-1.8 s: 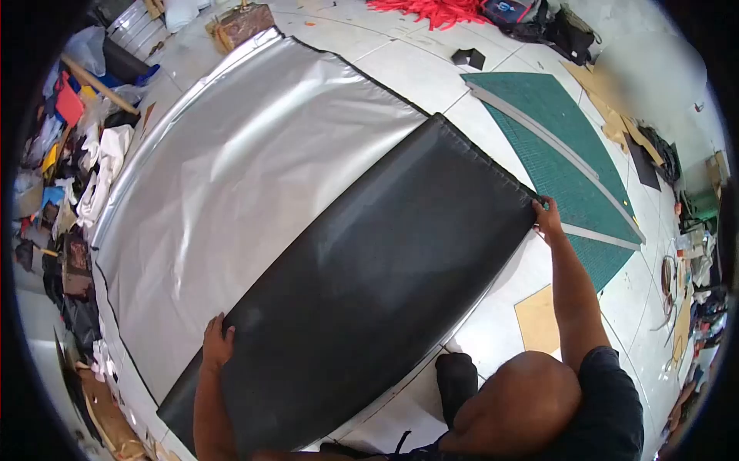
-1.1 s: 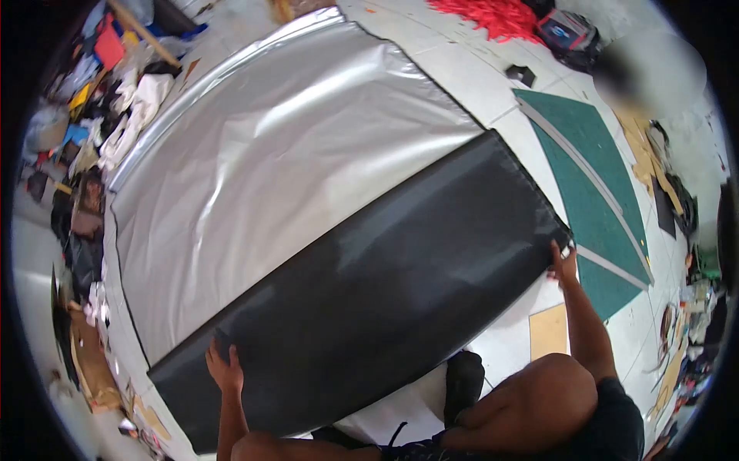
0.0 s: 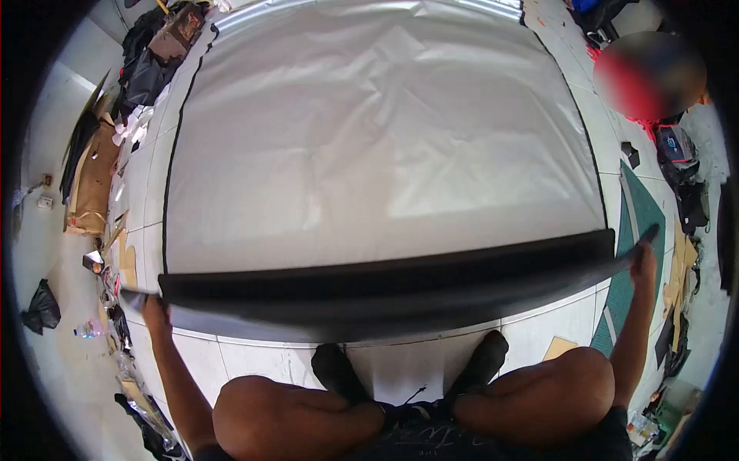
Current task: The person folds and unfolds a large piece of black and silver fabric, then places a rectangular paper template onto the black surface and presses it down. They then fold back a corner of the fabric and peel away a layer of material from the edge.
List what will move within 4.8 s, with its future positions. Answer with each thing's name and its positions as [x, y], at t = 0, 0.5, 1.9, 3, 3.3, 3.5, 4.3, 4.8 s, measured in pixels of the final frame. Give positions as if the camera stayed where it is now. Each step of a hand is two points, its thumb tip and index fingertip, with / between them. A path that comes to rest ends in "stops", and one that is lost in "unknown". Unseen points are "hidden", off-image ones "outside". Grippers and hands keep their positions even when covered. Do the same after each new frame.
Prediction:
large black and silver fabric: [387, 196] [398, 168] [374, 135] [498, 178] [515, 176] [510, 176] [412, 179] [380, 193]
left hand: [156, 292]/[158, 293] [277, 303]/[250, 280] [228, 270]/[233, 275] [287, 238]/[279, 215] [354, 183]/[357, 156] [355, 189]/[356, 160] [218, 315]/[222, 328] [207, 333]/[210, 332]
right hand: [643, 241]/[640, 243] [509, 285]/[525, 255] [549, 237]/[540, 253] [609, 280]/[609, 284] [603, 279]/[602, 289] [603, 282]/[602, 293] [563, 300]/[567, 308] [594, 297]/[591, 294]

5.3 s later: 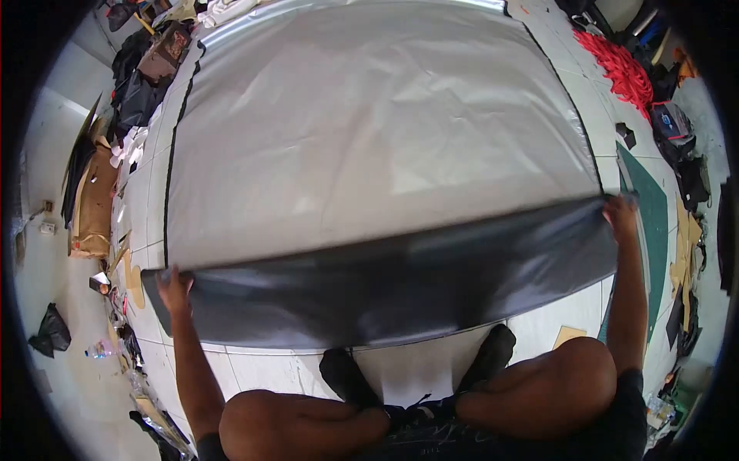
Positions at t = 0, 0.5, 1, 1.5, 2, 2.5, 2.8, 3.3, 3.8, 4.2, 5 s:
large black and silver fabric: [387, 196] [420, 161] [408, 121] [404, 126] [327, 161] [417, 170] [490, 169] [524, 172] [523, 165] [507, 165] [350, 199]
left hand: [174, 268]/[164, 268] [289, 313]/[262, 291] [288, 280]/[262, 260] [257, 278]/[232, 273] [231, 300]/[234, 299] [202, 323]/[195, 328] [252, 194]/[245, 182] [391, 160]/[390, 152] [392, 159]/[389, 159] [355, 192]/[349, 174] [215, 340]/[218, 337]
right hand: [619, 197]/[617, 193] [503, 290]/[514, 256] [501, 253]/[508, 219] [526, 236]/[542, 226] [559, 240]/[554, 240] [570, 273]/[562, 276] [600, 264]/[595, 274] [619, 248]/[620, 253] [619, 248]/[617, 261] [608, 258]/[616, 267] [590, 277]/[588, 273]

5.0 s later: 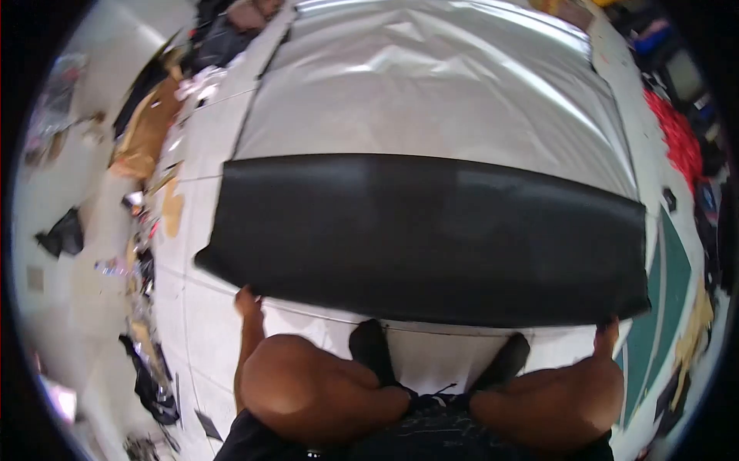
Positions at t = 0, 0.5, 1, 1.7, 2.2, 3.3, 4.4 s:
large black and silver fabric: [427, 184] [466, 189] [476, 158] [497, 131] [429, 121] [394, 168] [359, 190]
left hand: [246, 284]/[249, 283] [189, 244]/[188, 239] [336, 264]/[315, 235] [346, 242]/[328, 222] [281, 217]/[282, 220] [219, 267]/[219, 270] [219, 280]/[220, 292]
right hand: [611, 320]/[610, 317] [675, 284]/[673, 283] [542, 291]/[558, 264] [546, 252]/[555, 229] [589, 250]/[584, 252] [522, 165]/[519, 148] [527, 175]/[519, 161]

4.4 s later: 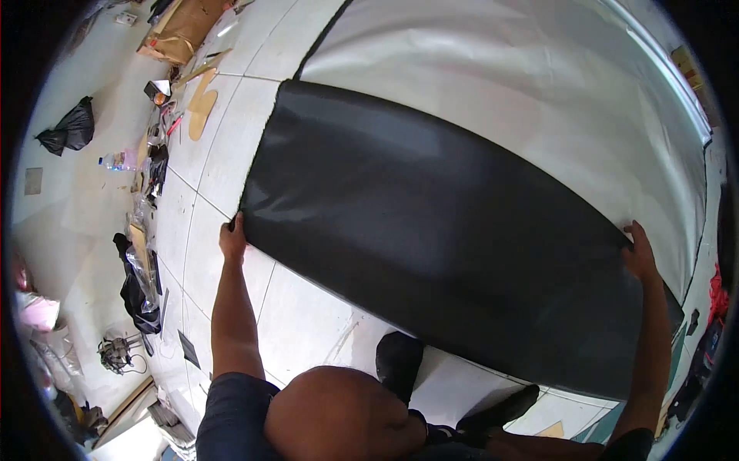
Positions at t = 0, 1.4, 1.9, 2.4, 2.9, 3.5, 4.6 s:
large black and silver fabric: [468, 179] [583, 249] [604, 269] [612, 233] [627, 216] [611, 187] [639, 288]
left hand: [239, 215]/[236, 226] [262, 249]/[269, 251] [259, 127]/[256, 113] [400, 291]/[386, 249] [411, 268]/[395, 228] [309, 216]/[317, 209] [575, 187]/[574, 184]
right hand: [627, 250]/[628, 232] [614, 422]/[612, 417] [667, 372]/[668, 369] [564, 383]/[592, 366] [581, 370]/[602, 354] [608, 384]/[606, 380] [626, 401]/[620, 402]

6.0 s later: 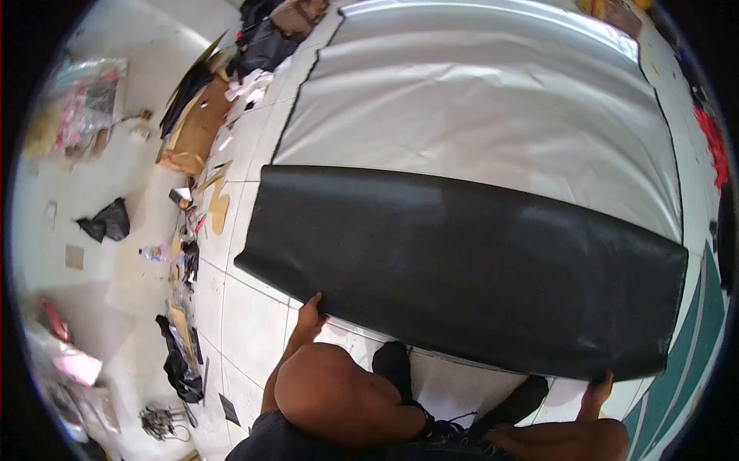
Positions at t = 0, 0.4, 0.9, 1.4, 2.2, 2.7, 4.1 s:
large black and silver fabric: [473, 202] [456, 198] [471, 212] [488, 209] [477, 156] [481, 138] [397, 200]
left hand: [315, 291]/[322, 292] [286, 292]/[291, 291] [281, 301]/[287, 297] [240, 229]/[240, 231] [371, 271]/[353, 244] [375, 253]/[356, 228] [264, 274]/[269, 280]
right hand: [610, 369]/[606, 360] [635, 370]/[632, 364] [641, 377]/[641, 369] [709, 304]/[706, 307] [577, 322]/[599, 295] [581, 287]/[598, 263] [614, 292]/[624, 285]

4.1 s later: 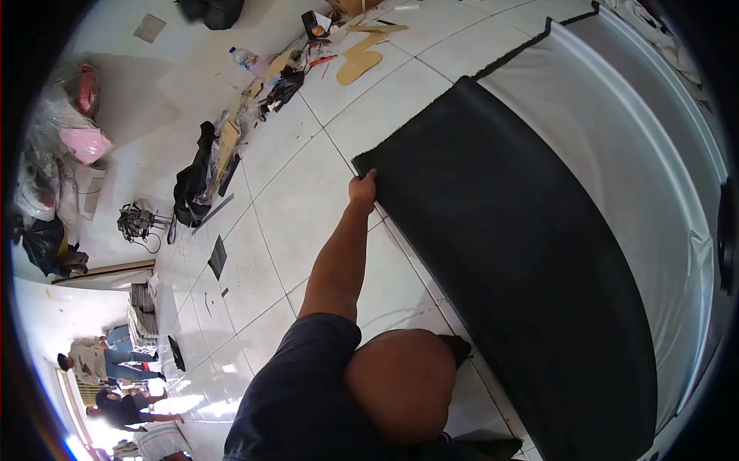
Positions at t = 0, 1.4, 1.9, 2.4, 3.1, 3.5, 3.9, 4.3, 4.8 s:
large black and silver fabric: [572, 236] [561, 235] [598, 281] [623, 339] [627, 388] [640, 338] [656, 337] [665, 323] [647, 272]
left hand: [375, 170]/[372, 177] [362, 167]/[339, 169] [406, 260]/[413, 262] [392, 213]/[400, 215] [405, 149]/[406, 145] [495, 284]/[511, 249] [515, 273]/[524, 243] [525, 263]/[530, 232] [477, 195]/[454, 190]
right hand: [595, 437]/[601, 438] [644, 381]/[653, 369] outside outside unknown

